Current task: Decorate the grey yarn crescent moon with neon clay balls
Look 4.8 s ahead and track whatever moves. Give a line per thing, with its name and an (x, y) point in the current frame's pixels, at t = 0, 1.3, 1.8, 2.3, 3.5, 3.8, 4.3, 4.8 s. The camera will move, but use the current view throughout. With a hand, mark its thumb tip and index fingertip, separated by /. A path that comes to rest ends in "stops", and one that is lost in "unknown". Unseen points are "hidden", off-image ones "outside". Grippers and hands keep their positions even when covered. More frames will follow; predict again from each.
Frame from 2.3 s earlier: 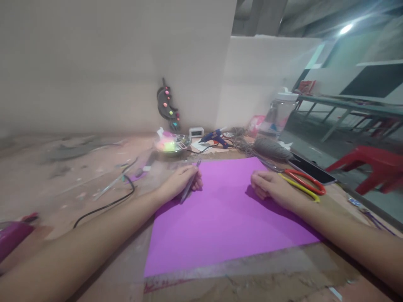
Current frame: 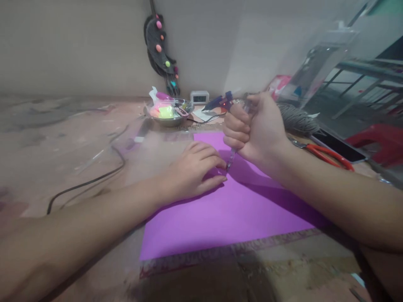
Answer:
translucent purple-grey pen: (238, 137) (236, 139) (237, 138) (237, 139) (236, 140) (263, 113) (236, 127) (253, 136)
left hand: (227, 180)/(224, 171) (227, 177)/(221, 172) (226, 177)/(220, 172) (226, 177)/(220, 173) (226, 177)/(220, 171) (224, 175)/(222, 167) (241, 187)/(228, 160) (197, 147)/(199, 139)
right hand: (245, 81)/(253, 117) (247, 82)/(254, 119) (244, 89)/(251, 119) (244, 88)/(252, 118) (245, 88)/(249, 121) (268, 49)/(269, 87) (248, 101)/(224, 129) (250, 129)/(244, 136)

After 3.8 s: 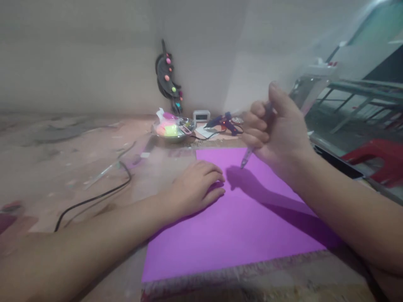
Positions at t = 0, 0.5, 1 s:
translucent purple-grey pen: (258, 136) (234, 147) (252, 153)
left hand: (225, 190)/(223, 182) (242, 203)/(229, 175) (199, 162)/(201, 154)
right hand: (258, 87)/(261, 116) (244, 126)/(224, 148) (248, 147)/(243, 152)

